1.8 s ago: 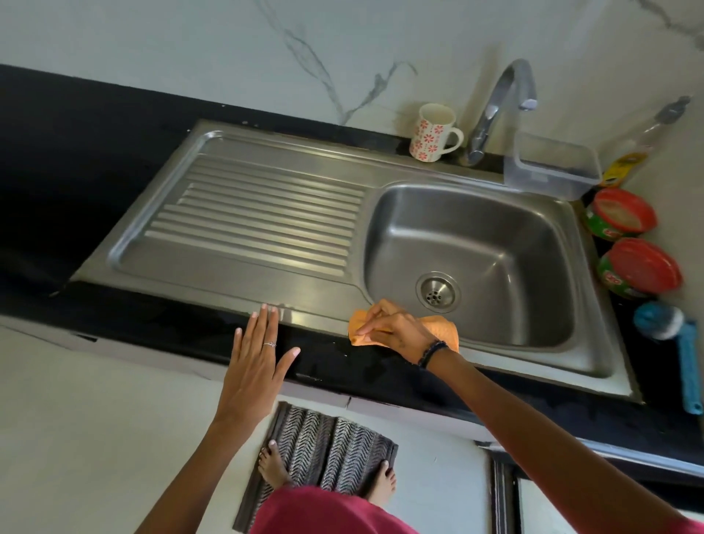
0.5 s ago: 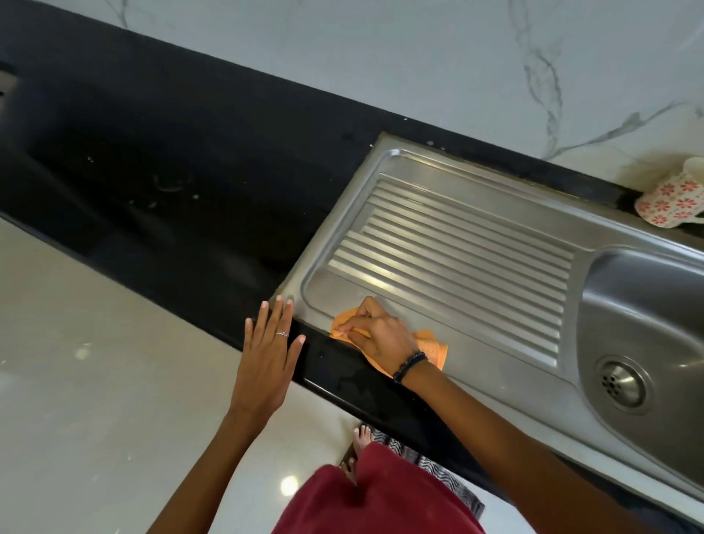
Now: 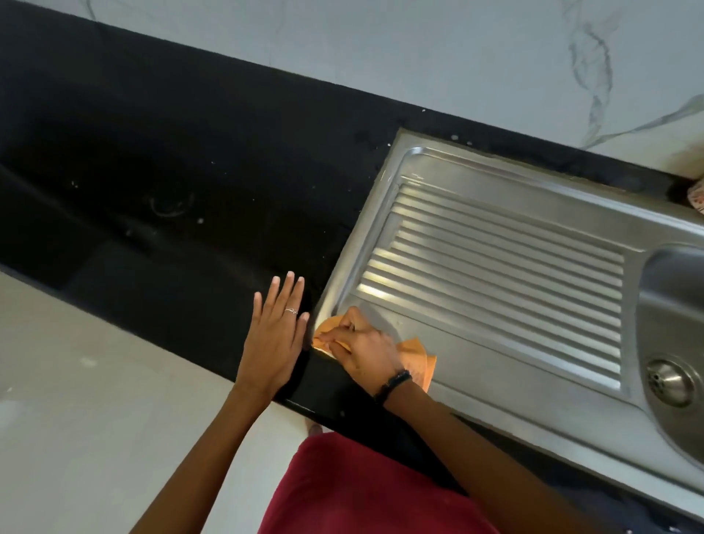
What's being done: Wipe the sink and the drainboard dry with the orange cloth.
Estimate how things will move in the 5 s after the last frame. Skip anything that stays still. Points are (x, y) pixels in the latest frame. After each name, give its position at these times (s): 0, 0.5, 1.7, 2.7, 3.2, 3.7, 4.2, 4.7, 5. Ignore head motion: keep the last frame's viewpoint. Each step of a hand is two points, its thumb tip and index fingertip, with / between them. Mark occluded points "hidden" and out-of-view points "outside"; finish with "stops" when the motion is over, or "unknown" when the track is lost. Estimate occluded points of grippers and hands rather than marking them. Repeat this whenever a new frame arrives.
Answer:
orange cloth: (374, 352) (359, 329) (409, 191) (421, 198) (431, 180) (476, 193) (608, 241) (610, 278) (535, 250)
left hand: (309, 311)/(297, 278) (317, 258)/(324, 227) (359, 161)/(368, 128) (352, 168)/(365, 149) (376, 168)/(388, 150) (424, 205)/(423, 175) (514, 240)/(498, 207) (470, 244)/(460, 213) (417, 234)/(412, 202)
right hand: (326, 341)/(320, 334) (330, 283)/(336, 288) (412, 151)/(415, 149) (394, 189)/(413, 173) (402, 172)/(418, 151) (455, 189)/(462, 168) (588, 229)/(605, 207) (589, 257)/(613, 245) (513, 228)/(535, 214)

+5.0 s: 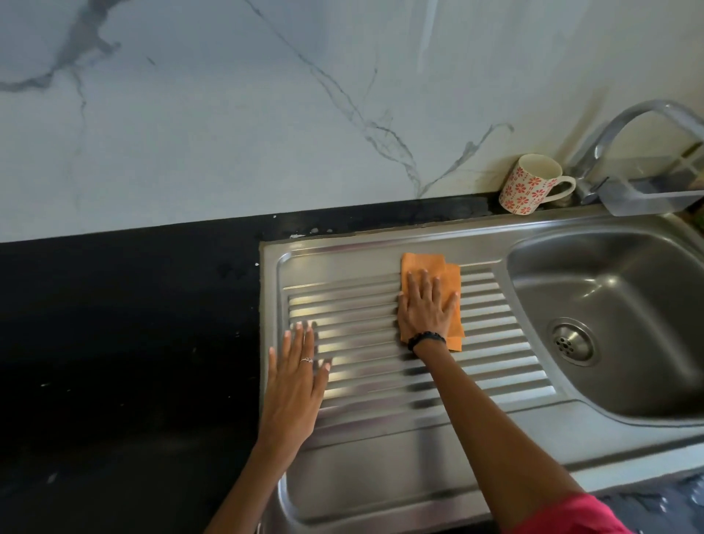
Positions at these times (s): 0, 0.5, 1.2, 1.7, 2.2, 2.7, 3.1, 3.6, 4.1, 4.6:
orange cloth: (430, 301) (313, 316) (314, 332) (427, 316) (514, 316) (411, 344) (322, 373) (366, 400) (524, 363) (530, 396)
left hand: (327, 364)/(306, 322) (274, 390)/(260, 344) (317, 400)/(288, 359) (378, 417)/(344, 377) (406, 416)/(369, 373) (364, 439)/(346, 394) (317, 480)/(304, 435) (364, 479)/(340, 434) (424, 492)/(375, 424) (392, 498)/(351, 445)
right hand: (404, 291)/(413, 269) (282, 320)/(285, 291) (285, 336)/(290, 300) (410, 309)/(410, 281) (510, 305)/(515, 284) (389, 336)/(394, 305) (297, 374)/(291, 341) (348, 403)/(332, 362) (506, 356)/(502, 324) (501, 386)/(509, 351)

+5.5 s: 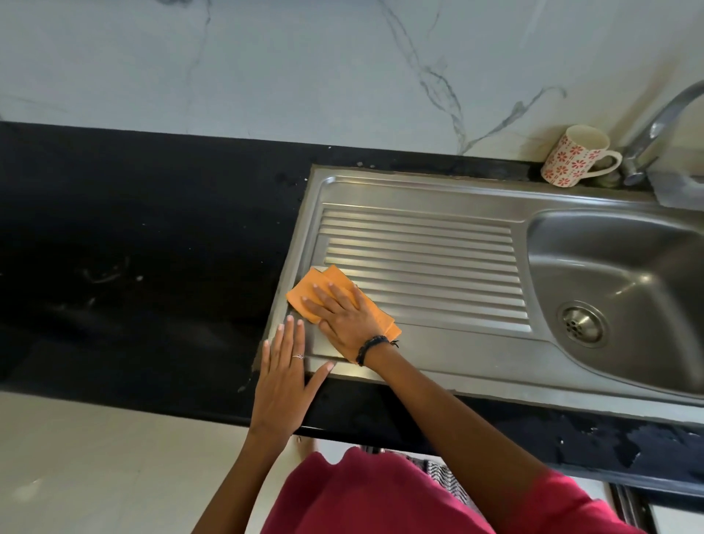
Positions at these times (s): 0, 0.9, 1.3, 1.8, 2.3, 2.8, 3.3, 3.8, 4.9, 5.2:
orange cloth: (342, 313) (532, 351) (431, 349) (337, 331) (369, 356) (542, 376) (601, 379) (555, 328) (531, 232) (528, 272)
left hand: (330, 357)/(297, 322) (342, 367)/(311, 333) (329, 371)/(305, 338) (310, 372)/(290, 340) (333, 377)/(314, 341) (464, 378)/(438, 336) (542, 372)/(514, 331) (552, 324)/(516, 287) (527, 248)/(508, 228) (528, 271)/(509, 246)
right hand: (319, 320)/(305, 295) (513, 338)/(530, 315) (405, 339)/(411, 307) (310, 332)/(300, 308) (345, 360)/(327, 342) (533, 378)/(493, 357) (579, 377)/(555, 349) (535, 323)/(529, 293) (529, 215)/(547, 216) (524, 255)/(534, 245)

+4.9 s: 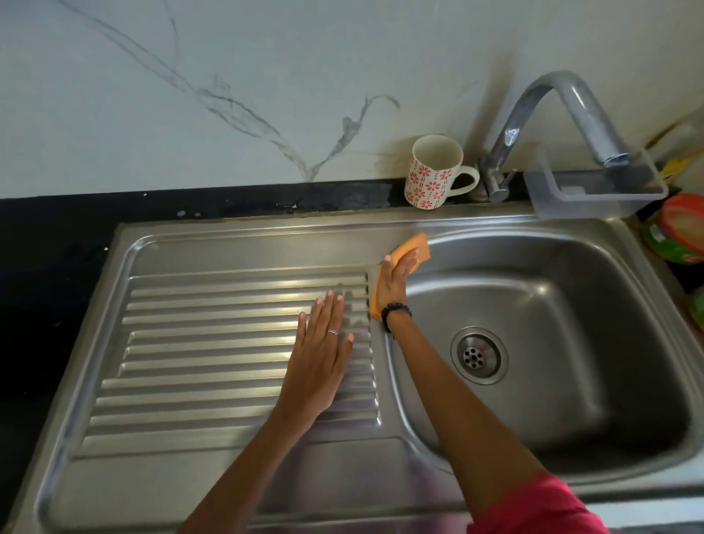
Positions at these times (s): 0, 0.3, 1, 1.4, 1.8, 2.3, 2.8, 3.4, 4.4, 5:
orange cloth: (396, 272) (388, 331) (452, 470) (582, 481) (686, 433) (685, 467) (610, 396) (600, 347) (592, 272) (614, 262)
left hand: (347, 335)/(339, 295) (351, 366)/(342, 320) (423, 459)/(394, 402) (518, 490)/(478, 436) (600, 486)/(565, 431) (623, 465)/(600, 426) (627, 459)/(606, 414) (651, 448)/(637, 434) (653, 439)/(647, 435) (651, 444)/(642, 435)
right hand: (387, 255)/(414, 247) (377, 313)/(396, 291) (432, 465)/(415, 410) (567, 481)/(530, 448) (675, 438)/(651, 433) (681, 446)/outside (624, 408)/(613, 397) (620, 350)/(607, 347) (596, 297)/(583, 287) (580, 296)/(582, 279)

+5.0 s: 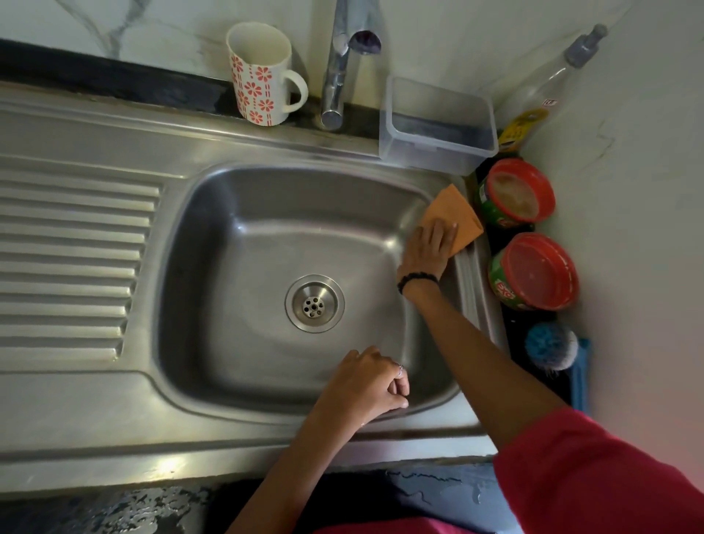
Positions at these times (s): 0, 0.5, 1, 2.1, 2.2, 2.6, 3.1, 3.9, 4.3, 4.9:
orange cloth: (449, 221) (437, 219) (400, 195) (272, 181) (259, 182) hidden hidden (232, 202) (359, 237) (337, 324)
clear plastic container: (437, 127) (437, 127) (437, 127) (437, 127) (415, 147) (387, 191) (334, 276) stops
left hand: (411, 389)/(411, 381) (401, 388)/(404, 369) (353, 351)/(355, 341) (266, 319)/(268, 297) (259, 321)/(260, 299) (271, 321)/(270, 300) (309, 307)/(308, 293) (275, 311)/(270, 292) (247, 322)/(247, 304) (267, 316)/(270, 317)
right hand: (414, 251)/(422, 236) (426, 229)/(425, 220) (396, 194)/(394, 164) (265, 183)/(245, 177) (253, 184)/(233, 181) unknown

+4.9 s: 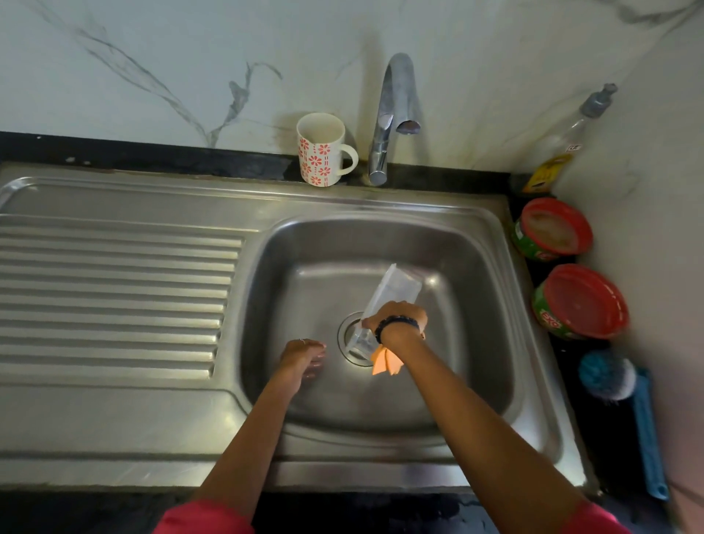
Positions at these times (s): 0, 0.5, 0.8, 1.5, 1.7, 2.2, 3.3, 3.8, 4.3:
orange cloth: (388, 355) (409, 378) (410, 375) (457, 306) (464, 287) (431, 219) hidden (420, 246) (343, 249)
clear plastic container: (385, 312) (395, 311) (395, 312) (424, 247) (451, 221) (470, 174) stops
left hand: (324, 348)/(327, 349) (328, 344)/(334, 349) (320, 340)/(328, 345) (342, 300)/(352, 302) (348, 294)/(359, 298) (333, 297)/(345, 301) (291, 313)/(297, 304) (261, 330)/(276, 318) (241, 319)/(266, 311)
right hand: (367, 313)/(391, 328) (387, 326)/(408, 347) (400, 345)/(402, 359) (453, 264)/(451, 281) (476, 242)/(470, 258) (457, 183)/(460, 191) unknown

